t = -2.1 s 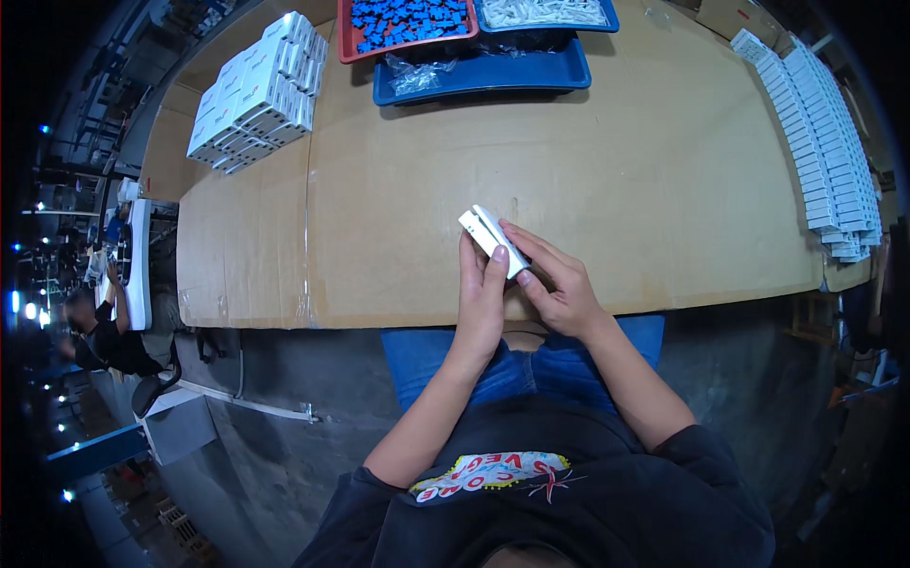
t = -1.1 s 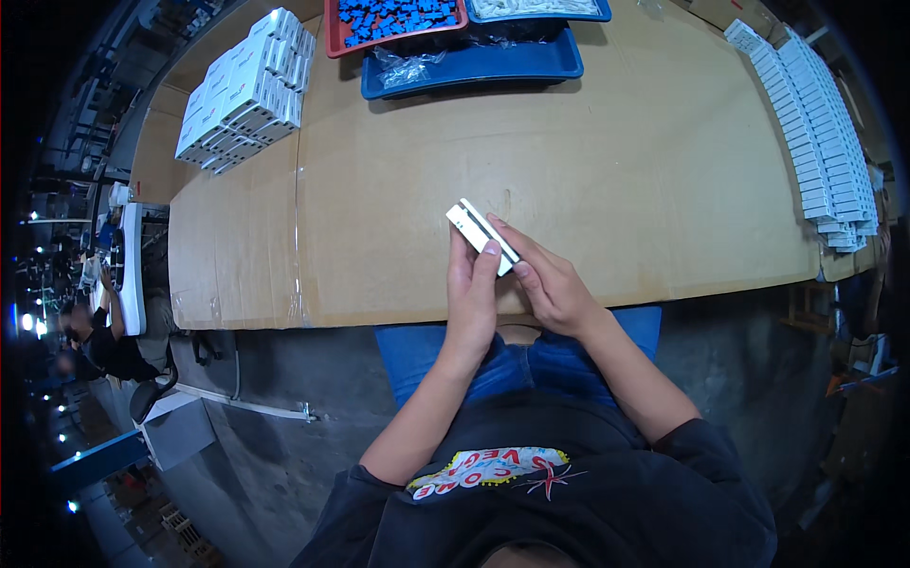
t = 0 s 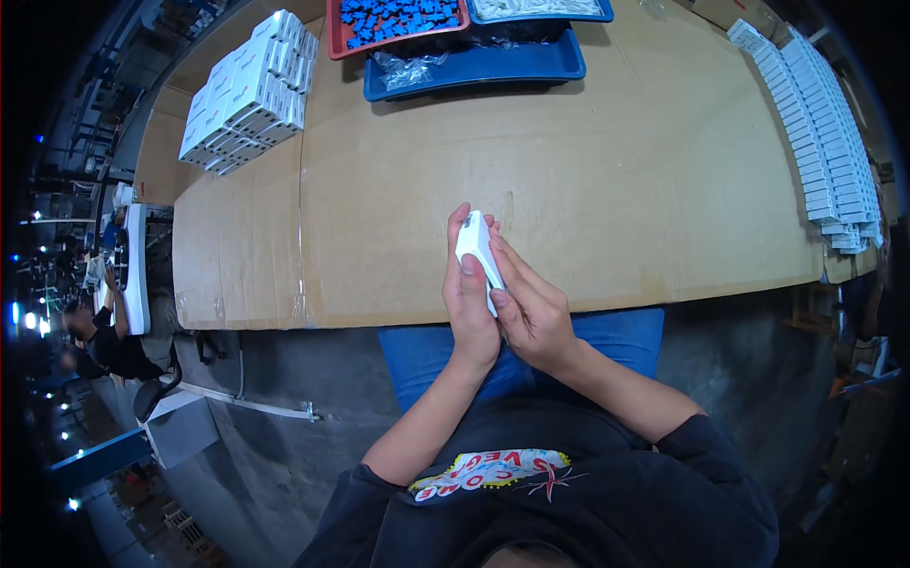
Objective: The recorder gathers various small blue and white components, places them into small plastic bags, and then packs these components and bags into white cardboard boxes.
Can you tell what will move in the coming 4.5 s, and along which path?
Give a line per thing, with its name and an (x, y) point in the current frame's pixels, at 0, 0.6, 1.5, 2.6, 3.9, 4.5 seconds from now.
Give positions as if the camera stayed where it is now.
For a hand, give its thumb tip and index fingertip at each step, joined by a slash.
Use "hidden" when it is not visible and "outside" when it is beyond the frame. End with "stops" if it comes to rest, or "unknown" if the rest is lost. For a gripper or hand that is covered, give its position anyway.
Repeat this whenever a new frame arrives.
white plastic box base: (472, 246) (472, 265) (492, 263) (479, 278) (500, 302) (515, 277)
white square box lid: (489, 260) (497, 270) (507, 268) (498, 268) (520, 310) (537, 288)
left hand: (461, 253)/(464, 209) (469, 283)/(472, 210) (501, 300)/(477, 216) (477, 303)/(471, 234) (465, 261)/(528, 259) (525, 292)/(502, 232)
right hand: (490, 292)/(493, 243) (522, 243)/(490, 244) (522, 242)/(489, 247) (496, 282)/(484, 247) (500, 353)/(504, 272) (592, 275)/(536, 237)

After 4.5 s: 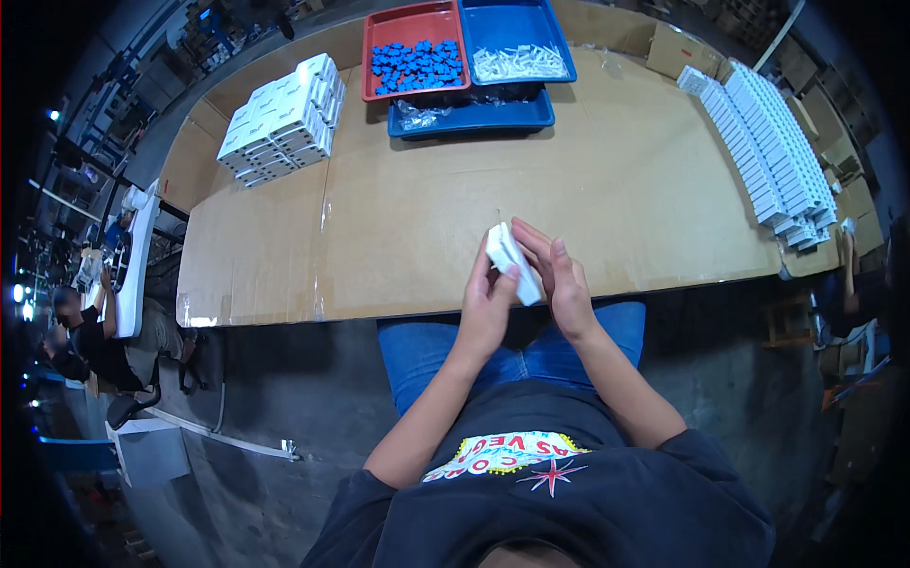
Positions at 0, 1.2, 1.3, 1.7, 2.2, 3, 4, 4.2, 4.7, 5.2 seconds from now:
white plastic box base: (505, 258) (458, 248) (464, 242) (473, 214) (493, 214) (470, 206) (486, 226) (489, 228) (478, 226) (473, 230)
white square box lid: (522, 267) (476, 251) (481, 245) (488, 214) (503, 211) (484, 211) (501, 232) (500, 228) (488, 220) (486, 219)
left hand: (513, 267)/(493, 233) (460, 248)/(484, 250) (463, 240)/(488, 245) (472, 217)/(486, 213) (503, 228)/(463, 177) (457, 208)/(464, 183) (480, 228)/(473, 184) (498, 232)/(473, 186) (497, 231)/(467, 194) (473, 239)/(466, 205)
right hand: (562, 243)/(519, 229) (496, 275)/(490, 246) (497, 270)/(494, 242) (504, 246)/(499, 217) (503, 223)/(497, 207) (489, 244)/(489, 205) (513, 216)/(486, 225) (513, 214)/(492, 220) (485, 229)/(478, 217) (489, 229)/(476, 214)

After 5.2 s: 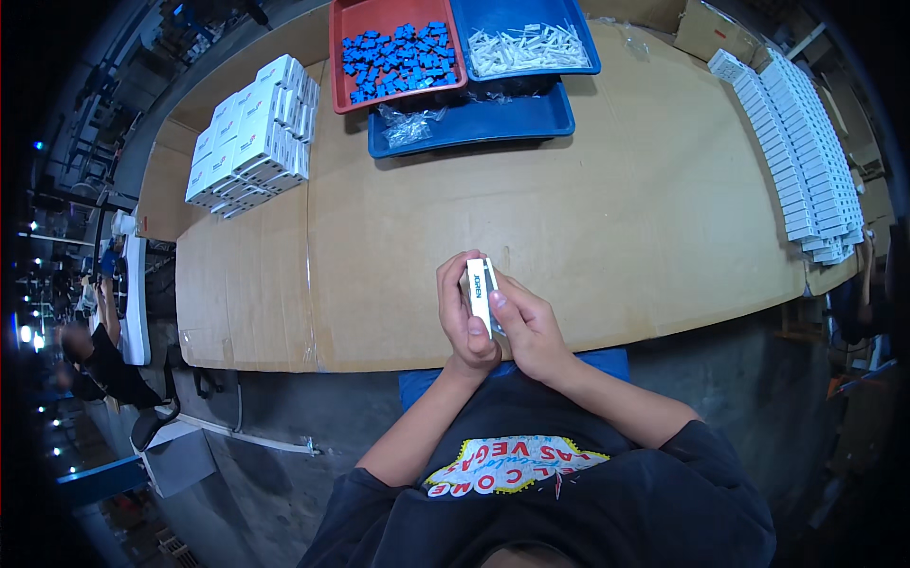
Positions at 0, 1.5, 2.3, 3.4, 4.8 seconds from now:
white plastic box base: (478, 294) (476, 268) (461, 269) (475, 259) (447, 275)
white square box lid: (492, 280) (493, 266) (479, 270) (489, 258) (468, 276)
left hand: (478, 320)/(468, 256) (469, 264)/(470, 236) (459, 263)/(484, 269) (498, 292)/(451, 225) (427, 287)/(438, 221)
right hand: (496, 295)/(481, 265) (520, 279)/(507, 236) (498, 297)/(491, 267) (505, 268)/(492, 256) (502, 269)/(487, 252)

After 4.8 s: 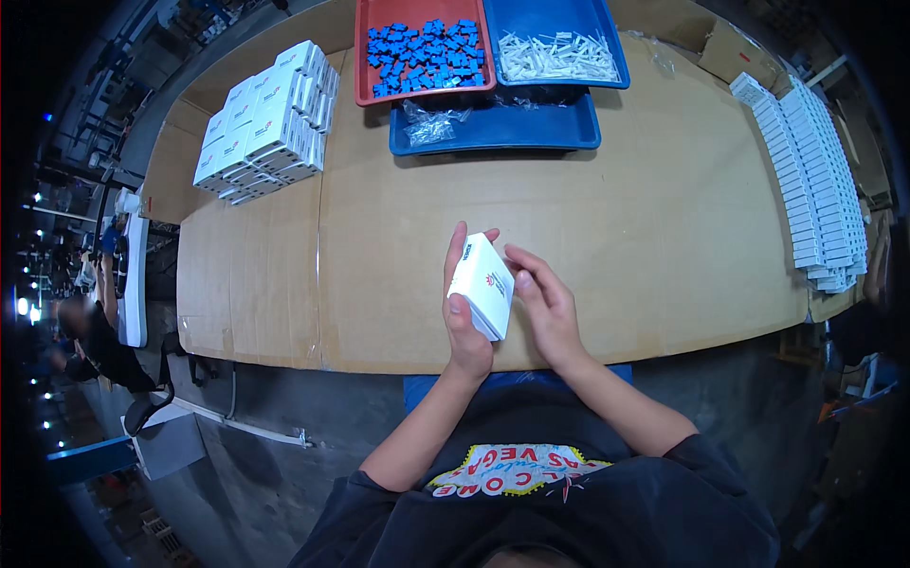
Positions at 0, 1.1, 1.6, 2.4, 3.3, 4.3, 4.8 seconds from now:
white plastic box base: (468, 283) (496, 290) (494, 297) (498, 306) (506, 318) (478, 277) (479, 278)
white square box lid: (489, 285) (505, 286) (509, 289) (519, 310) (526, 319) (562, 235) (550, 295)
left hand: (450, 295)/(459, 225) (511, 313)/(480, 244) (495, 318)/(488, 257) (467, 267)/(521, 259) (485, 274)/(526, 277) (444, 267)/(459, 240) (485, 341)/(489, 314)
right hand: (520, 278)/(506, 259) (498, 298)/(497, 267) (504, 306)/(496, 270) (502, 344)/(501, 269) (508, 349)/(513, 281) (554, 256)/(573, 242) (551, 327)/(552, 306)

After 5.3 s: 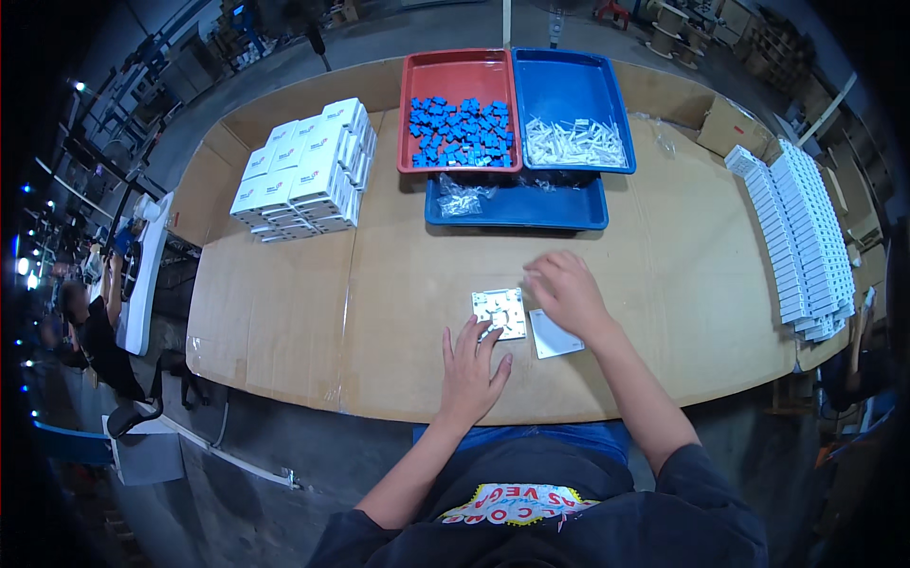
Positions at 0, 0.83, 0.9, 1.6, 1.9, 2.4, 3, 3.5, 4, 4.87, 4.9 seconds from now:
small clear plastic bag: hidden (463, 195) (473, 188) (517, 325) (523, 324) (521, 335) (523, 326) (520, 338) (524, 336) (511, 355) (511, 356)
left hand: (506, 358)/(499, 332) (502, 359)/(498, 343) (502, 359)/(497, 343) (501, 322)/(508, 324) (505, 316)/(509, 320) (514, 335)/(505, 332) (509, 337)/(506, 334) (502, 320)/(513, 323) (513, 336)/(487, 307) (528, 360)/(524, 329) (529, 362)/(526, 331)
right hand: (529, 281)/(532, 273) (476, 198)/(489, 199) (490, 187)/(496, 194) (534, 317)/(530, 295) (550, 322)/(543, 305) (528, 331)/(527, 328) (534, 325)/(538, 323) (535, 332)/(533, 320) (536, 332)/(523, 324) (534, 337)/(517, 350) (536, 335)/(518, 352)

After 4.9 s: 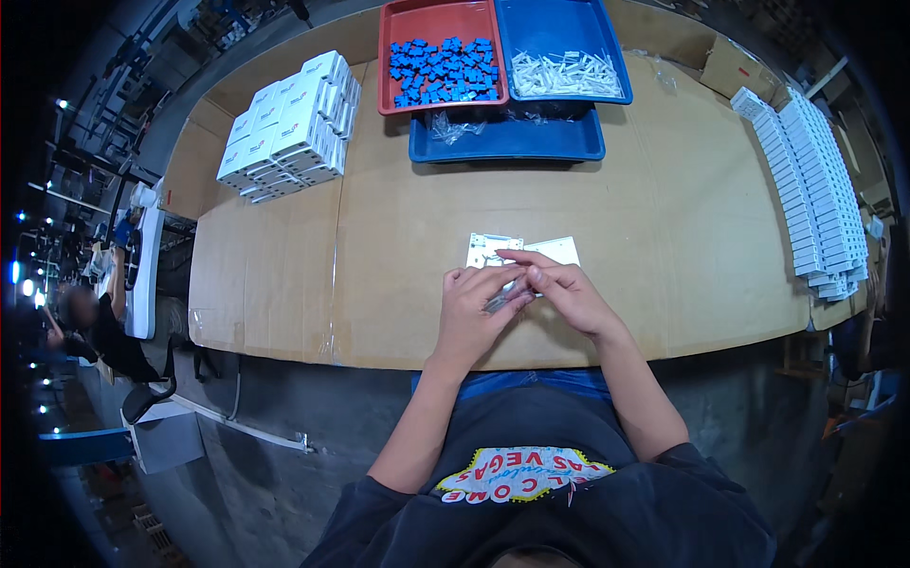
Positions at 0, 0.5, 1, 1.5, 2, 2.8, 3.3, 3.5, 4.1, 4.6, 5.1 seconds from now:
small clear plastic bag: (503, 295) (506, 303) (520, 309) (514, 315) (517, 318) (520, 322) (524, 317) (517, 321) (517, 318) (518, 323) (516, 327)
small white wall plugs: hidden hidden hidden hidden hidden (577, 74) (601, 61) (606, 65) (552, 261) (520, 299) (512, 308)
left hand: (524, 302)/(518, 268) (495, 271)/(529, 281) (510, 279)/(536, 286) (501, 284)/(541, 300) (501, 286)/(542, 306) (504, 289)/(545, 305) (508, 286)/(549, 301) (503, 290)/(547, 302) (499, 282)/(545, 297) (504, 287)/(539, 301) (509, 297)/(537, 304)
right hand: (529, 271)/(511, 291) (534, 258)/(508, 258) (529, 268)/(506, 268) (552, 198)/(542, 206) (594, 70)/(586, 67) (580, 68)/(587, 66) (596, 62)/(600, 67) (613, 57)/(603, 63) (559, 251)/(553, 245) (535, 305)/(528, 303) (510, 315)/(517, 327)

